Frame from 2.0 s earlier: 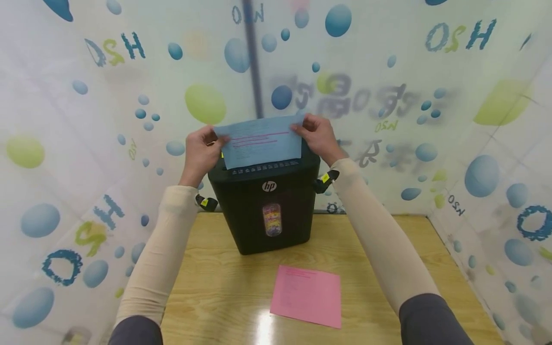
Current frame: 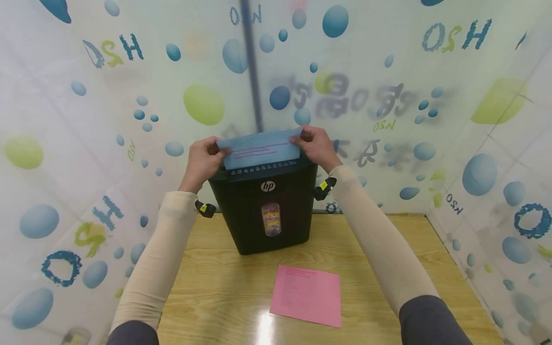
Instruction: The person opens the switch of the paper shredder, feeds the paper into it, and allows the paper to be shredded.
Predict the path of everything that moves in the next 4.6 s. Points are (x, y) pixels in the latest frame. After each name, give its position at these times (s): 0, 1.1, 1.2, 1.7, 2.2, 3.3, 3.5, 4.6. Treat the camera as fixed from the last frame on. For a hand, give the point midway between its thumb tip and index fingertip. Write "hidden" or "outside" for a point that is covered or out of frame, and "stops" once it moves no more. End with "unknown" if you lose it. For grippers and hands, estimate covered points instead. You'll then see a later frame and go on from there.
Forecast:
left hand: (225, 149) (234, 148) (235, 147) (242, 146) (254, 169) (279, 232) (280, 239) (294, 286)
right hand: (286, 140) (279, 145) (279, 145) (288, 145) (314, 159) (336, 216) (335, 226) (319, 284)

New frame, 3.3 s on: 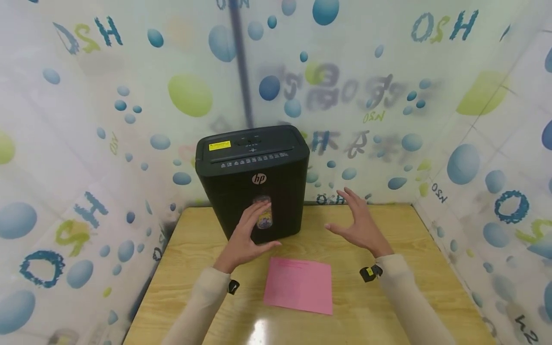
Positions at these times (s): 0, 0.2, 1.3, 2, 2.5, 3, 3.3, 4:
pink paper sheet: (299, 285) (299, 285) (302, 285) (304, 285) (305, 284) (302, 283) (299, 282) (300, 273)
left hand: (271, 225) (272, 233) (286, 278) (284, 279) (284, 277) (274, 266) (270, 268) (271, 263)
right hand: (327, 208) (326, 218) (311, 275) (311, 277) (318, 270) (322, 271) (321, 268) (322, 264)

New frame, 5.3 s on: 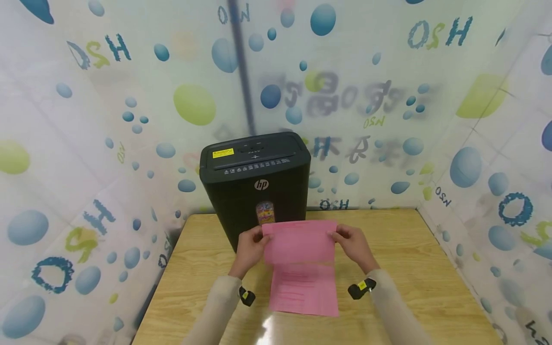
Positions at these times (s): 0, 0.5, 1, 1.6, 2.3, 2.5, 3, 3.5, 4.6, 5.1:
pink paper sheet: (299, 241) (295, 224) (291, 204) (282, 175) (266, 146) (260, 142) (253, 139) (254, 142) (252, 146) (252, 151)
left hand: (268, 235) (262, 218) (256, 199) (244, 168) (225, 140) (221, 136) (216, 135) (217, 140) (218, 150) (218, 157)
right hand: (325, 235) (322, 215) (319, 193) (315, 163) (298, 133) (291, 128) (281, 125) (280, 129) (279, 138) (279, 146)

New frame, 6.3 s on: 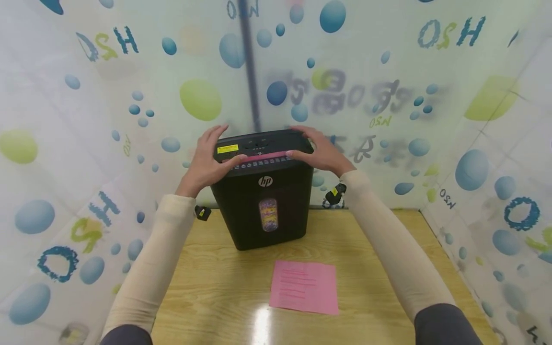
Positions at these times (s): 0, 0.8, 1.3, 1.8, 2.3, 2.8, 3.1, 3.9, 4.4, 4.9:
left hand: (231, 141) (250, 163) (266, 194) (273, 222) (277, 243) (281, 262) (283, 273) (285, 281) stops
right hand: (285, 140) (322, 157) (336, 187) (336, 212) (330, 238) (322, 262) (320, 272) (319, 280) (320, 275) (320, 275)

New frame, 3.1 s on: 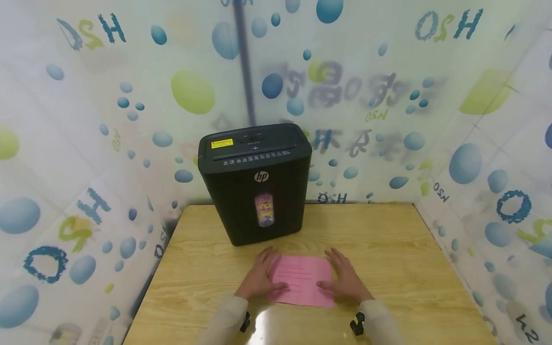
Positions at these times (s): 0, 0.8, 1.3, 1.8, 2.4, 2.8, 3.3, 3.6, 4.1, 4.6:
pink paper sheet with printed lines: (301, 280) (303, 280) (303, 279) (304, 280) (304, 280) (300, 273) (298, 274) (299, 270) (299, 254) (295, 233)
left hand: (279, 268) (282, 277) (282, 275) (282, 275) (281, 274) (274, 261) (269, 265) (268, 262) (267, 248) (260, 228)
right hand: (316, 267) (315, 275) (316, 270) (316, 270) (318, 268) (317, 271) (320, 266) (322, 262) (323, 245) (319, 223)

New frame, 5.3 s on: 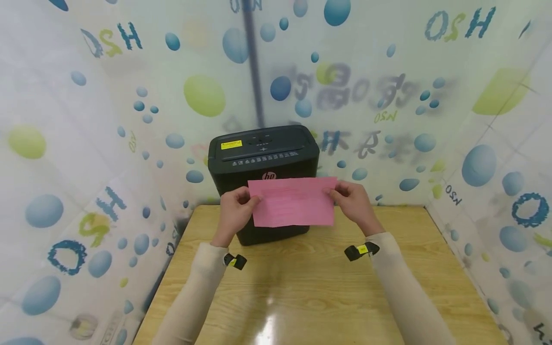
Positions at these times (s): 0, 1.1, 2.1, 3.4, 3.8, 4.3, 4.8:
pink paper sheet with printed lines: (293, 202) (274, 146) (259, 130) (258, 139) (259, 140) (261, 142) (261, 147)
left hand: (256, 197) (235, 144) (223, 126) (225, 140) (226, 142) stops
right hand: (320, 190) (304, 133) (284, 113) (284, 127) (284, 130) (286, 135) (282, 138)

